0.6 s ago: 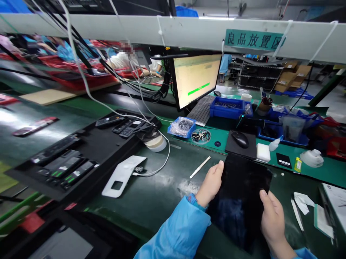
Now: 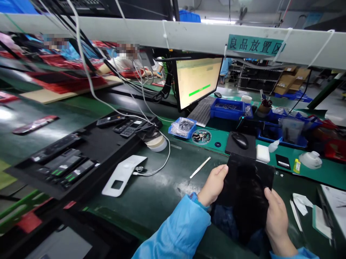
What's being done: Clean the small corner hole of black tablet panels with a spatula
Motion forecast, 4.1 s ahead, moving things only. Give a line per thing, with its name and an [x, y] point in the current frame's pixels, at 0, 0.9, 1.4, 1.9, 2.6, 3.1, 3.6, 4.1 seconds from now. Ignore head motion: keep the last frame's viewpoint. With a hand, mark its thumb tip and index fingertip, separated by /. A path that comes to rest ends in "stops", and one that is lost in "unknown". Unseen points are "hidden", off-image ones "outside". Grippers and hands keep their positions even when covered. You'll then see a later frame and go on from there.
black tablet panel: [243, 202] [252, 196] [251, 197] [250, 195] [253, 193] [250, 183] stops
left hand: [230, 166]/[234, 168] [239, 174]/[238, 183] [241, 178]/[234, 187] unknown
right hand: [264, 188]/[258, 184] [274, 186]/[271, 186] [272, 186]/[268, 185] [276, 185]/[272, 186] [280, 183]/[269, 181] [265, 183]/[260, 184] [262, 183]/[260, 183] [278, 183]/[267, 192]

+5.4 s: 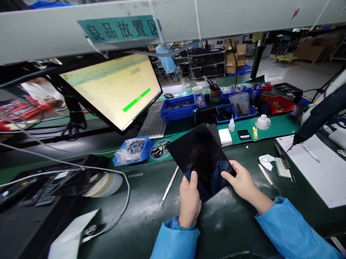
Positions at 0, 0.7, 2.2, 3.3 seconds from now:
left hand: [194, 169]/[194, 162] [196, 171]/[196, 164] [201, 171]/[201, 163] [207, 174]/[206, 164]
right hand: [222, 172]/[223, 168] [226, 167]/[227, 172] [230, 163]/[229, 161] [218, 178]/[234, 150]

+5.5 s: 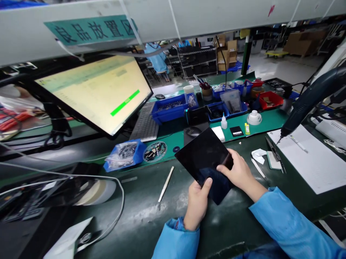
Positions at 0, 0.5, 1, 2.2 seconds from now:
right hand: [219, 163]/[225, 152] [230, 152]/[226, 157] [228, 154]/[227, 157] [220, 162]/[221, 158]

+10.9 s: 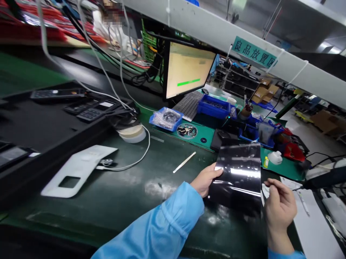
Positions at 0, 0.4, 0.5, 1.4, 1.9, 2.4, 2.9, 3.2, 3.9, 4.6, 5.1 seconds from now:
black tablet panel: [237, 176] [230, 160] [230, 162] [232, 171] [233, 183] [239, 177] [244, 168] [245, 169] [239, 197] [234, 217] [232, 207]
left hand: [225, 170]/[228, 164] [219, 161]/[220, 156] [220, 162]/[220, 156] [224, 168]/[225, 163] [225, 174]/[227, 170] [211, 157]/[226, 165] [229, 173]/[231, 167] [230, 174]/[232, 168] [229, 174]/[232, 171] [234, 195]/[229, 199] [234, 190]/[230, 196]

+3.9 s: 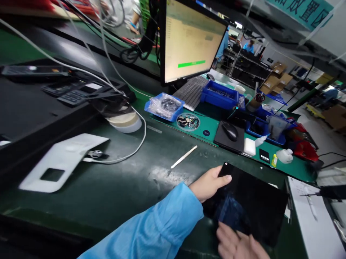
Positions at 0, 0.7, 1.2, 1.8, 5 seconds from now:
black tablet panel: [248, 207] [239, 228] [238, 215] [239, 215] [234, 181]
left hand: [236, 178]/[239, 173] [241, 202]/[234, 204] [241, 196]/[234, 200] [242, 197]/[232, 203] [228, 168]/[235, 163]
right hand: [250, 232]/[231, 225] [238, 184]/[232, 184] [238, 186]/[231, 184] [238, 188]/[232, 186] unknown

